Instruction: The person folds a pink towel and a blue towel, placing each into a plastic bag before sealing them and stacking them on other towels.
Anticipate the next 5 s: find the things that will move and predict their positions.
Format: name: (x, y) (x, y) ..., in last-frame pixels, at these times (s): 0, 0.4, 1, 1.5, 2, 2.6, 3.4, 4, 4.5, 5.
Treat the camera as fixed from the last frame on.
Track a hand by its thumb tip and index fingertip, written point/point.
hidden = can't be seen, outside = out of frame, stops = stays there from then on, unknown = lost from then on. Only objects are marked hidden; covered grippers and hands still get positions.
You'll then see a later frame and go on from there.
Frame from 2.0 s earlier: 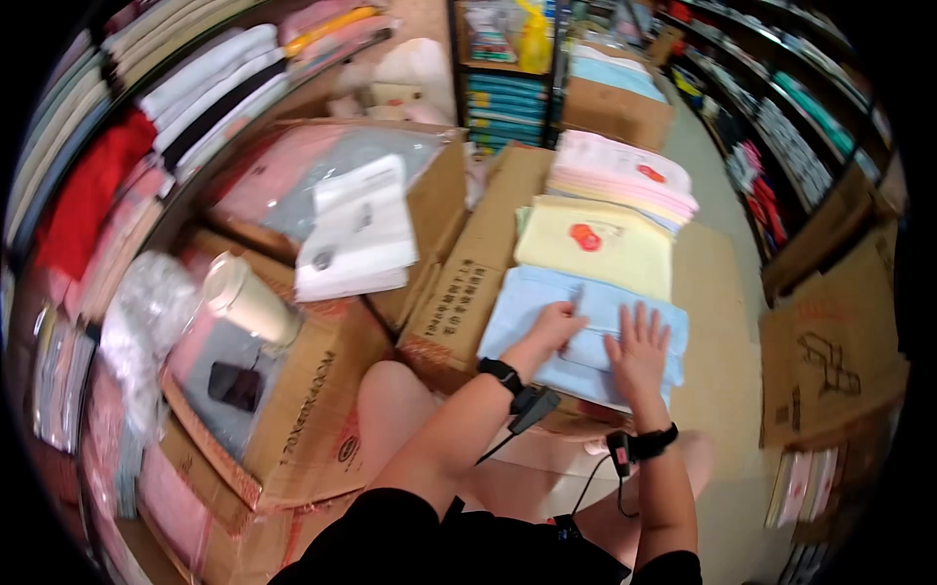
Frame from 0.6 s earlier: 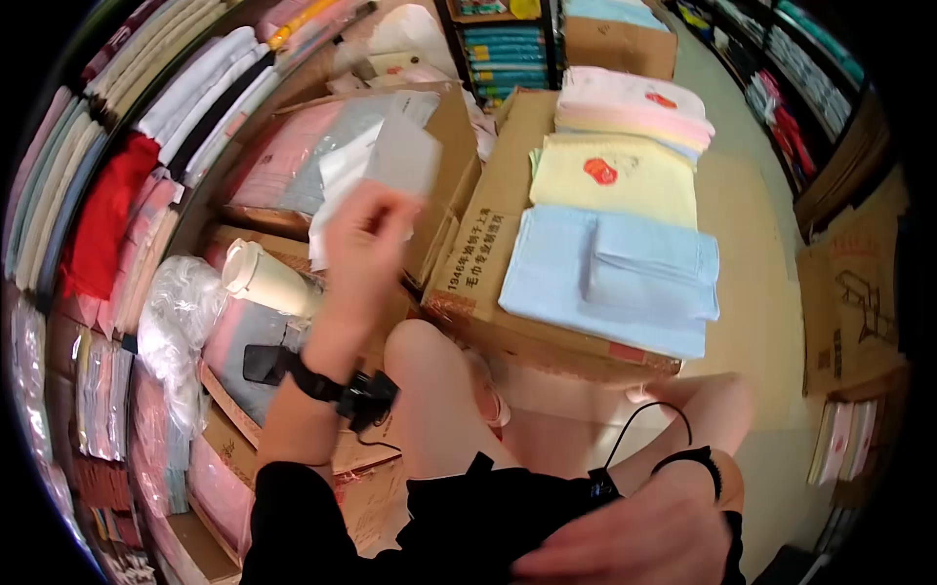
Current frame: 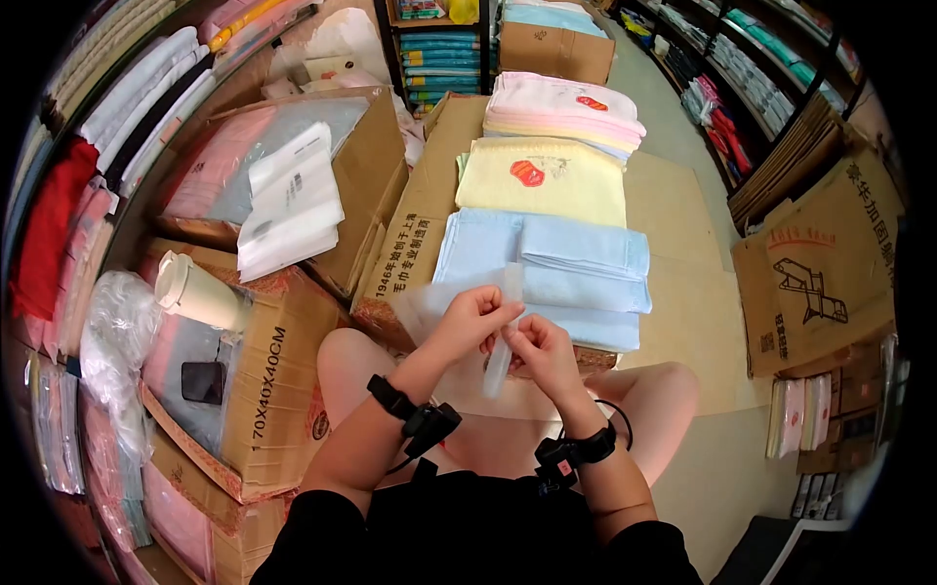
frosted plastic zip bag: (471, 336) (474, 377) (479, 385) (484, 390) (498, 374) (478, 321) (489, 292) (499, 292) (429, 270) (441, 279)
left hand: (517, 303)/(504, 316) (489, 315)/(490, 331) (488, 330)/(488, 355) (497, 325)/(495, 356) (467, 346)/(440, 368) (436, 327)/(425, 315) (533, 380)/(536, 372) (528, 389)/(530, 376) (418, 297)/(416, 289) (434, 310)/(432, 305)
right hand: (506, 326)/(507, 334) (499, 339)/(486, 352) (492, 358)/(488, 380) (488, 360)/(493, 365) (528, 329)/(526, 344) (539, 332)/(548, 339) (490, 320)/(478, 279) (475, 298)/(474, 248) (540, 280)/(524, 261) (584, 266)/(579, 231)

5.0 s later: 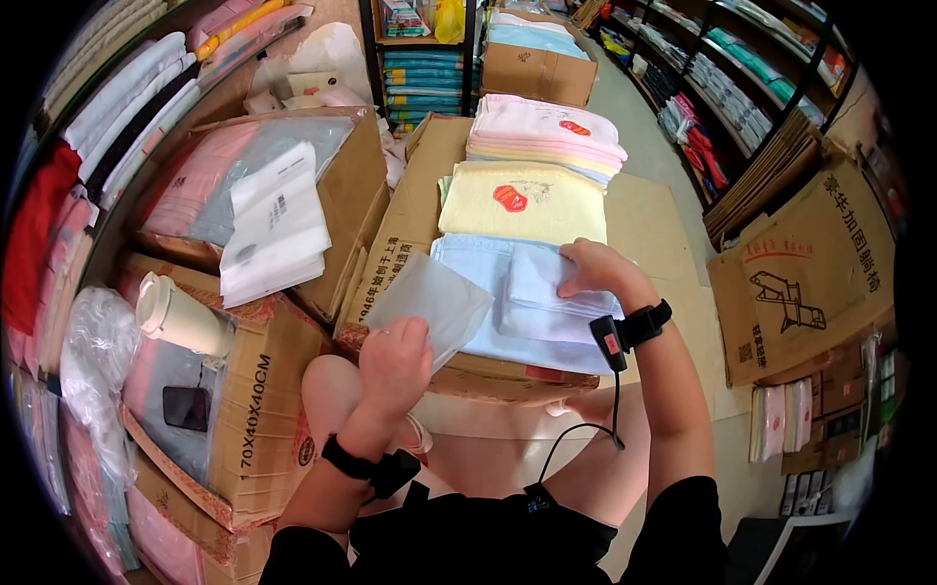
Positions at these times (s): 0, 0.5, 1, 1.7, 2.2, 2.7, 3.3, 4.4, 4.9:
folded light blue towel: (564, 294) (567, 297) (568, 276) (569, 347) (576, 337) (557, 346) (554, 356) (568, 378) (557, 382)
frosted plastic zip bag: (429, 307) (432, 304) (439, 299) (484, 278) (474, 259) (483, 257) (490, 280) (529, 278) (539, 269)
left hand: (424, 338)/(422, 334) (436, 337)/(432, 335) (424, 319)/(417, 318) (501, 296)/(502, 290) (511, 328)/(509, 323) (497, 325)/(477, 314) (497, 344)/(487, 348) (508, 352)/(491, 339) (522, 361)/(506, 358)
right hand: (568, 291)/(563, 257) (560, 298)/(534, 268) (561, 290)/(562, 238) (564, 367)/(566, 304) (552, 357)/(566, 295) (545, 348)/(559, 283) (544, 344)/(562, 286) (558, 331)/(541, 315) (554, 325)/(526, 323)

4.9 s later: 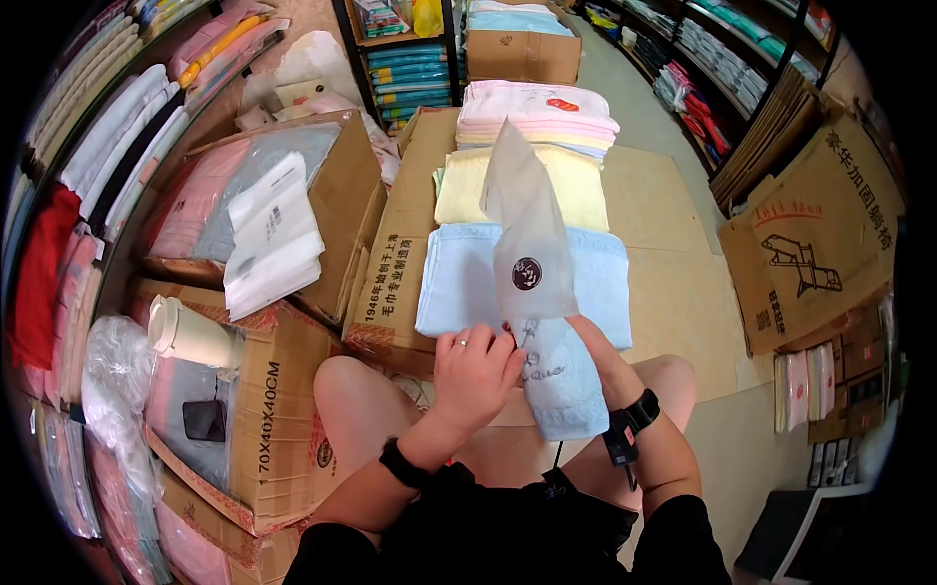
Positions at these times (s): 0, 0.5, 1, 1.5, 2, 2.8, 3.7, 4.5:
folded light blue towel: (556, 366) (560, 372) (528, 307) (526, 300) (528, 299) (497, 292) (516, 277) (497, 298)
frosted plastic zip bag: (530, 252) (521, 275) (479, 251) (466, 271) (472, 267) (453, 243) (485, 234) (473, 270)
left hand: (520, 347)/(503, 345) (493, 329)/(487, 325) (499, 357)/(500, 354) (492, 301)/(486, 282) (488, 299)/(480, 282) (513, 308)/(515, 304) (467, 311)/(462, 310) (503, 312)/(505, 304)
right hand: (552, 307)/(524, 308) (551, 320)/(532, 308) (529, 294)/(568, 235) (533, 307)/(532, 234) (548, 318)/(551, 281) (521, 341)/(516, 304) (554, 299)/(554, 278) (522, 346)/(526, 304)

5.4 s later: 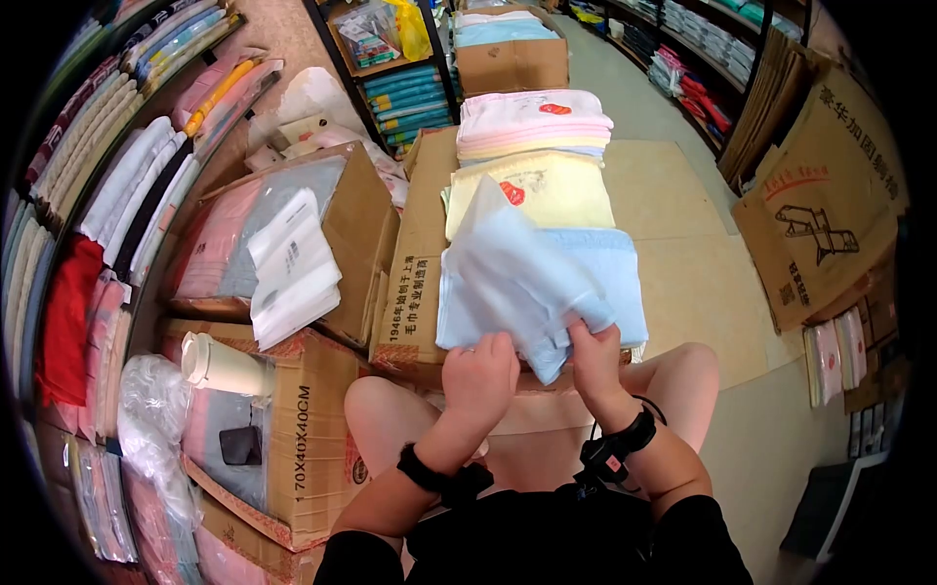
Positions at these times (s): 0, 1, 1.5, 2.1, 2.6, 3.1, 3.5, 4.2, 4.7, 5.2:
folded light blue towel: (530, 292) (515, 310) (526, 316) (538, 335) (532, 352) (526, 377) (512, 346) (507, 320) (514, 300) (514, 304)
frosted plastic zip bag: (515, 273) (498, 298) (515, 302) (538, 328) (533, 343) (527, 373) (510, 341) (507, 316) (517, 298) (517, 301)
left hand: (511, 350)/(503, 351) (553, 342)/(545, 325) (587, 377)/(592, 365) (444, 319)/(455, 326) (427, 338)/(437, 338) (487, 365)/(497, 338) (456, 336)/(460, 315) (451, 285)/(452, 277) (526, 330)/(508, 271) (536, 348)/(541, 280)
right hand: (567, 311)/(564, 299) (551, 347)/(548, 314) (529, 351)/(534, 317) (587, 329)/(580, 312) (595, 339)/(591, 321) (559, 360)/(554, 350) (599, 291)/(578, 292) (583, 268)/(583, 281) (570, 281)/(583, 297) (582, 283)/(581, 301)

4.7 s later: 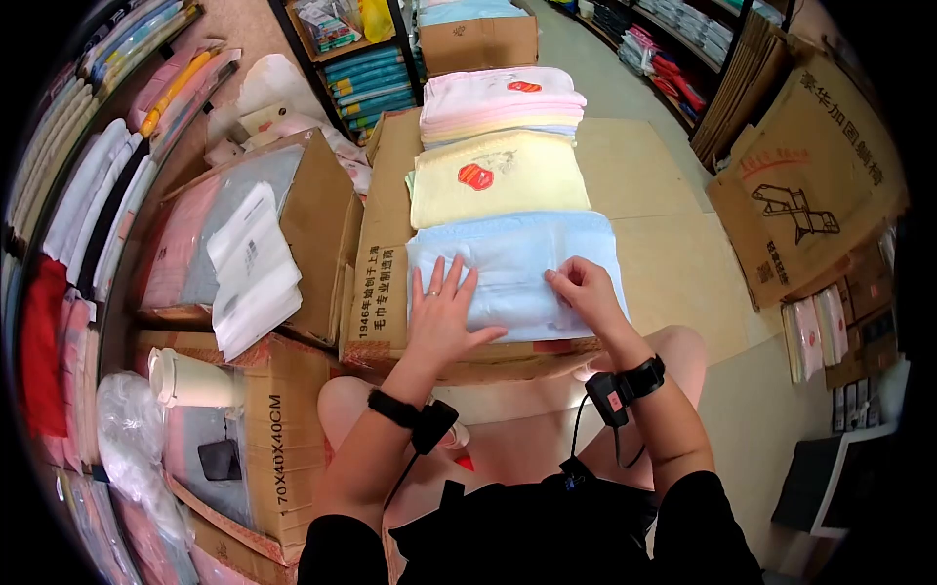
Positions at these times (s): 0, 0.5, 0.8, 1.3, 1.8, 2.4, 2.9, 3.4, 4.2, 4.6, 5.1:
folded light blue towel: (488, 291) (488, 295) (489, 295) (491, 294) (474, 283) (489, 262) (490, 268) (487, 271) stops
frosted plastic zip bag: (490, 288) (491, 292) (492, 292) (494, 291) (479, 288) (490, 268) (492, 273) (488, 277) stops
left hand: (501, 322)/(479, 260) (514, 340)/(516, 268) (487, 345)/(487, 276) (491, 337)/(489, 270) (429, 312)/(418, 302) (456, 309)/(463, 313) (456, 326)/(463, 332) (484, 330)/(496, 329) (502, 336)/(508, 337) (520, 340)/(523, 342) (528, 340)/(534, 342)
right hand: (546, 268)/(560, 284) (560, 271)/(559, 289) (552, 292)/(566, 308) (556, 282)/(557, 290) (562, 319)/(561, 323) (539, 309)/(539, 316) (553, 299)/(557, 315) (534, 325)/(532, 333) (545, 331)/(541, 344) (546, 329)/(543, 348) (539, 338)/(541, 348)

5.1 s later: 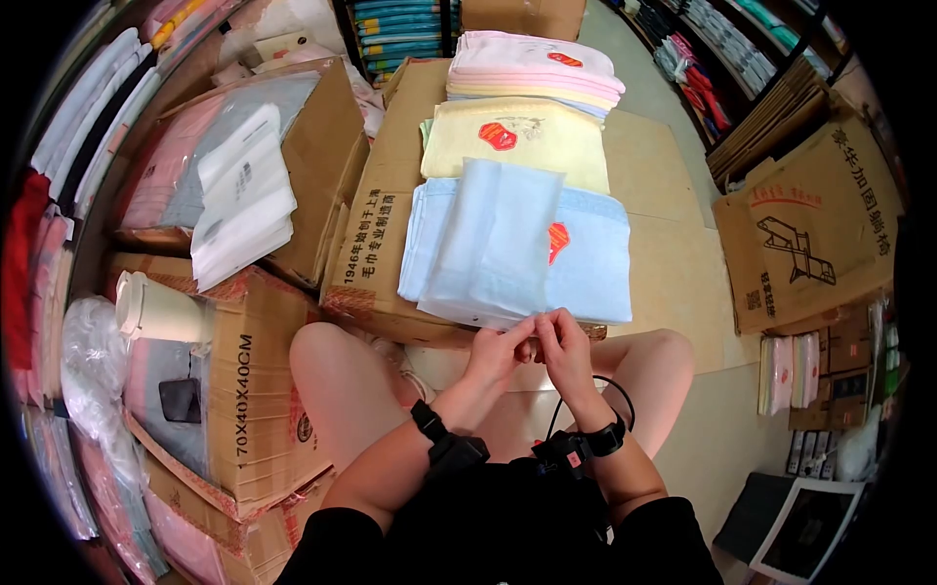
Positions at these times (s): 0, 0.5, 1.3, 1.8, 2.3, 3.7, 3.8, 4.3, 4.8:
folded light blue towel: (495, 237) (496, 236) (498, 233) (508, 240) (507, 240) (473, 245) (474, 244) (492, 241) (494, 237)
frosted plastic zip bag: (493, 243) (494, 241) (498, 241) (510, 247) (511, 248) (471, 252) (474, 251) (494, 248) (503, 242)
left hand: (528, 315)/(533, 317) (502, 308)/(496, 315) (442, 299)/(442, 305) (492, 335)/(502, 341) (505, 340)/(506, 349) (495, 320)/(494, 321) (474, 313)/(472, 317) (446, 323)/(460, 334) (495, 346)/(504, 363)
right hand: (541, 314)/(540, 326) (541, 312)/(544, 323) (555, 301)/(559, 315) (548, 306)/(547, 322) (527, 321)/(525, 334) (521, 322)/(522, 345) (525, 318)/(527, 341) (574, 282)/(566, 305) (536, 312)/(535, 324)

